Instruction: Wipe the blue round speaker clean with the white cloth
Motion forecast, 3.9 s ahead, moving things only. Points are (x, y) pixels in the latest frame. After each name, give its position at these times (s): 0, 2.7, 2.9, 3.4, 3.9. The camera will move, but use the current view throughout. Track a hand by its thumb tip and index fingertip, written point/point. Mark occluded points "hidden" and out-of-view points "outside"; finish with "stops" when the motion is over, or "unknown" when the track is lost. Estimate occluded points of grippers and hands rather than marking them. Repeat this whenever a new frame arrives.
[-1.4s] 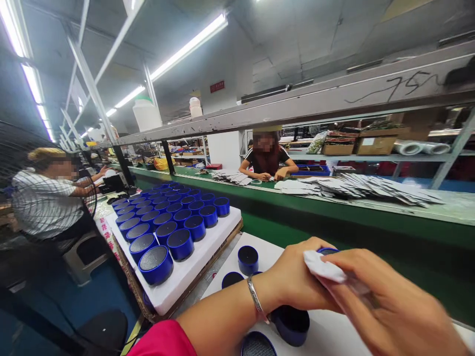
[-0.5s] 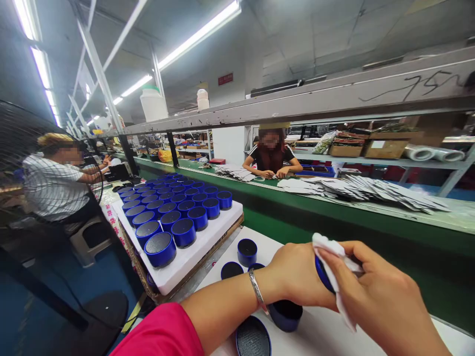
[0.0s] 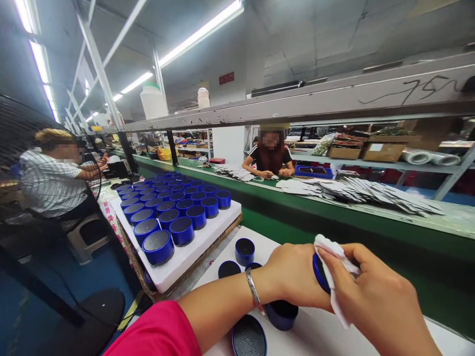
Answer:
blue round speaker: (321, 272) (328, 270) (334, 283) (332, 279) (327, 278)
white cloth: (334, 263) (350, 262) (337, 256) (343, 257) (333, 258)
left hand: (337, 309)/(330, 283) (337, 301)/(336, 260) (356, 316)/(349, 284) (352, 315)/(334, 284) (353, 312)/(333, 285)
right hand: (321, 257)/(329, 270) (341, 252)/(345, 252) (333, 256)/(330, 256) (336, 252)/(336, 260) (333, 254)/(329, 254)

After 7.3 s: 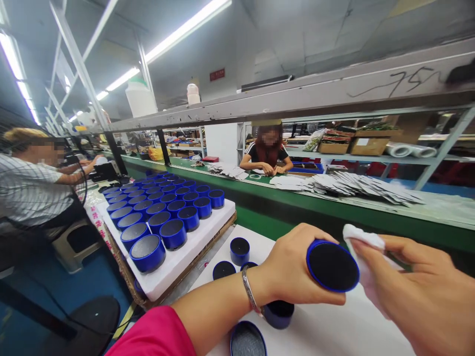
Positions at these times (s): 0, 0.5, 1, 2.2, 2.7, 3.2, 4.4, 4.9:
blue round speaker: (332, 266) (326, 260) (319, 261) (332, 283) (336, 288) (332, 281) (302, 231) (324, 252)
white cloth: hidden hidden (334, 252) hidden (350, 263) (347, 266) (355, 272) (354, 249)
left hand: (343, 301)/(333, 251) (341, 303)/(328, 239) (335, 300)/(315, 249) (316, 323)/(322, 297) (343, 332)/(330, 278) (343, 320)/(327, 275) (337, 264)/(304, 228) (331, 235)/(321, 241)

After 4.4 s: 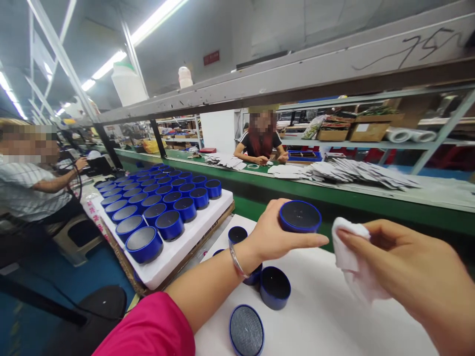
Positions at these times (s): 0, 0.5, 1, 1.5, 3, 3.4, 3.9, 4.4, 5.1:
blue round speaker: (300, 218) (322, 237) (312, 235) (309, 225) (313, 228) (326, 230) (320, 231) (308, 232) (309, 223)
white cloth: (352, 255) (352, 233) (341, 239) (351, 234) hidden (352, 229) (353, 229) (353, 233) (352, 240)
left hand: (334, 248)/(302, 214) (329, 220)/(319, 226) (325, 219)/(325, 222) (311, 211)/(320, 220) (314, 208)/(305, 211) (313, 205)/(312, 205) (301, 202)/(325, 214) (322, 226)/(326, 218) (281, 198)/(318, 214)
right hand: (331, 227)/(345, 240) (340, 224)/(348, 225) (345, 222)/(357, 223) (349, 218)/(351, 223) unknown

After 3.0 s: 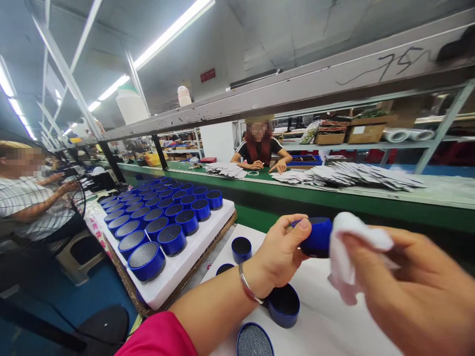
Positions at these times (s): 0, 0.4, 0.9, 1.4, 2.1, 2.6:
blue round speaker: (315, 237) (327, 240) (323, 240) (310, 242) (312, 231) (318, 242)
white cloth: hidden (356, 236) (357, 236) (357, 241) (357, 248) hidden
left hand: (314, 218)/(306, 219) (311, 216)/(313, 213) (299, 213)/(326, 222) (322, 236)/(328, 226) (282, 207)/(320, 222) (289, 209)/(317, 236)

